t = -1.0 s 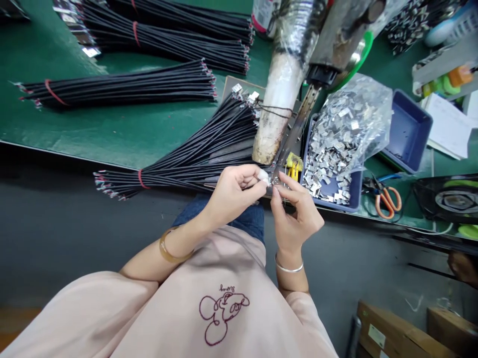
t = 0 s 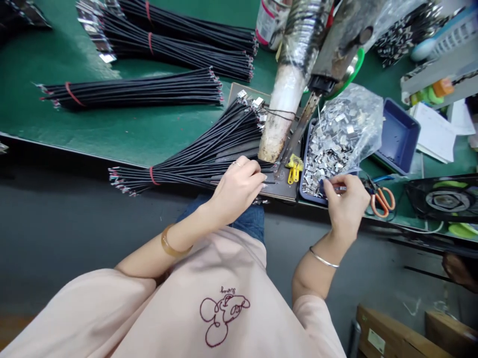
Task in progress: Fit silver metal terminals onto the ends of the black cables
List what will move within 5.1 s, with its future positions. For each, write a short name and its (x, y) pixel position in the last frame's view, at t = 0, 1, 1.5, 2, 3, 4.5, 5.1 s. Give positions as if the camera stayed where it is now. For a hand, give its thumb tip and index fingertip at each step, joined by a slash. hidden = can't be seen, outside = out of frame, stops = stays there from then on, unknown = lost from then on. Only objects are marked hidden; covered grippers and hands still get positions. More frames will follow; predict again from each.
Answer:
silver metal terminal: hidden (281, 192) (283, 192) (278, 191) (278, 180) (276, 194) (279, 196)
left hand: (264, 181)/(263, 184) (274, 199)/(272, 202) (274, 194)/(271, 198) (273, 194)/(270, 197) (270, 184)/(267, 191) (272, 197)/(263, 208) (269, 198)/(264, 205)
right hand: (327, 181)/(330, 186) (289, 196)/(291, 198) (288, 200)/(292, 202) (285, 201)/(286, 201) (278, 191)/(279, 190) (283, 193)/(283, 194) (289, 197)/(286, 200)

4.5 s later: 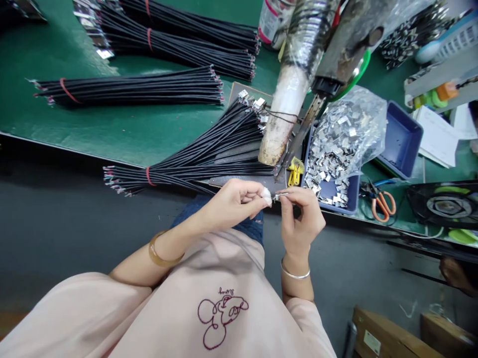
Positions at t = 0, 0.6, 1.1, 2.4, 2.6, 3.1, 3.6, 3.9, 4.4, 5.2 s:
silver metal terminal: (276, 198) (279, 200) (277, 185) (272, 223) hidden hidden hidden hidden hidden hidden
silver metal terminal: hidden hidden hidden hidden hidden hidden hidden (306, 200) (275, 188) (274, 191)
thin solder wire: hidden hidden (284, 196) (320, 184) (325, 182) hidden hidden hidden hidden hidden
left hand: (272, 201)/(263, 212) (269, 202)/(263, 209) (269, 188)/(263, 196) (263, 221)/(259, 231) (263, 209)/(264, 212) (257, 180)/(259, 185) (267, 201)/(268, 208) (267, 196)/(266, 202) (269, 194)/(266, 199) (270, 196)/(265, 204)

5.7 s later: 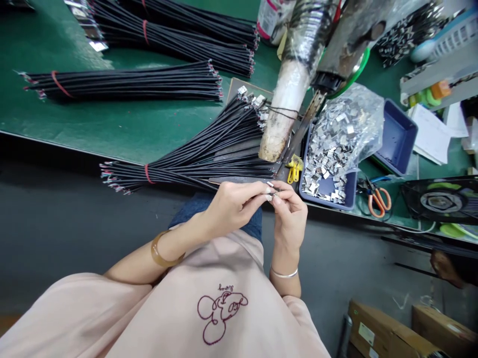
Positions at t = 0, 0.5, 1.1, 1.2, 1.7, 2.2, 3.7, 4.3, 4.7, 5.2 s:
silver metal terminal: (271, 186) (271, 185) (278, 185) (276, 184) (278, 178) stops
left hand: (267, 195)/(272, 198) (266, 195)/(264, 205) (270, 187)/(266, 195) (270, 186)/(266, 195) (271, 183)/(268, 188) (270, 183)/(268, 189) (268, 182)/(268, 189) (268, 184)/(273, 188) (268, 183)/(268, 190) (271, 181)/(267, 188)
right hand: (272, 195)/(271, 200) (274, 197)/(273, 195) (280, 198)/(284, 199) (276, 198)/(279, 200) (278, 190)/(278, 189) (277, 189)/(279, 190) (277, 189)/(279, 191) (276, 188)/(277, 188) (276, 190)/(277, 193) (278, 189)/(280, 191)

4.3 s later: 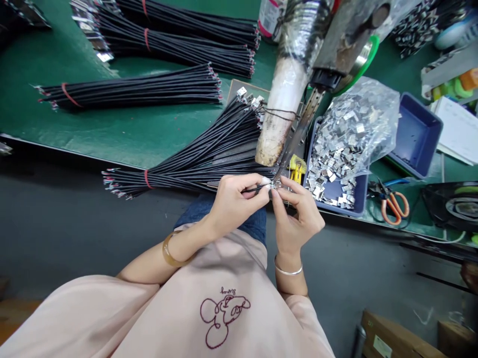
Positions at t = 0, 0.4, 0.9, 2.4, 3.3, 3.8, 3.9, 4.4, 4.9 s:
right hand: (274, 192)/(275, 193) (275, 195)/(275, 198) (276, 194)/(278, 197) (277, 198)/(279, 201) (276, 196)/(278, 195) (277, 198)/(278, 202) (277, 199)/(278, 203) (278, 197)/(278, 197) (277, 194)/(276, 194)

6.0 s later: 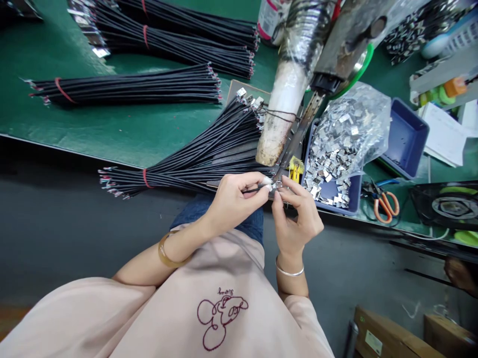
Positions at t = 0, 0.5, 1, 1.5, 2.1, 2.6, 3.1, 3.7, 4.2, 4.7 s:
silver metal terminal: (277, 184) (280, 196) (274, 195) (274, 195) (275, 198) (273, 201) (278, 196) (275, 183) (275, 185) hidden
left hand: (268, 189)/(269, 194) (271, 198)/(269, 206) (263, 200)/(253, 217) (261, 204)/(262, 203) (264, 205)/(264, 209) (264, 204)/(259, 214) (265, 199)/(269, 204) (268, 189)/(271, 191) (268, 190)/(270, 193) (259, 217)/(262, 218)
right hand: (275, 195)/(276, 195) (276, 202)/(277, 203) (285, 204)/(288, 200) (283, 201)/(279, 203) (294, 204)/(288, 212) (272, 208)/(271, 209) (293, 207)/(297, 203) (276, 195)/(277, 198) (275, 198)/(277, 203) unknown

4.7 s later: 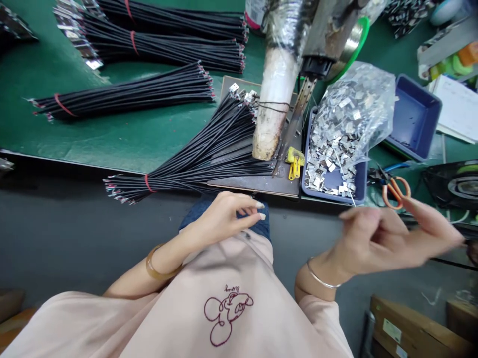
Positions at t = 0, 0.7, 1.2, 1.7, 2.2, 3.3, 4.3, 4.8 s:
black cable: hidden hidden hidden (199, 177) (198, 190) (197, 188) (195, 187) (196, 185)
silver metal terminal: hidden hidden hidden hidden (319, 192) (275, 189) (275, 182) (277, 178)
left hand: (262, 213)/(265, 213) (255, 184)/(258, 190) (263, 186)/(264, 191) (250, 168)/(254, 174) (269, 209)/(266, 208) (271, 190)/(269, 194) (269, 184)/(267, 193) (269, 183)/(268, 190)

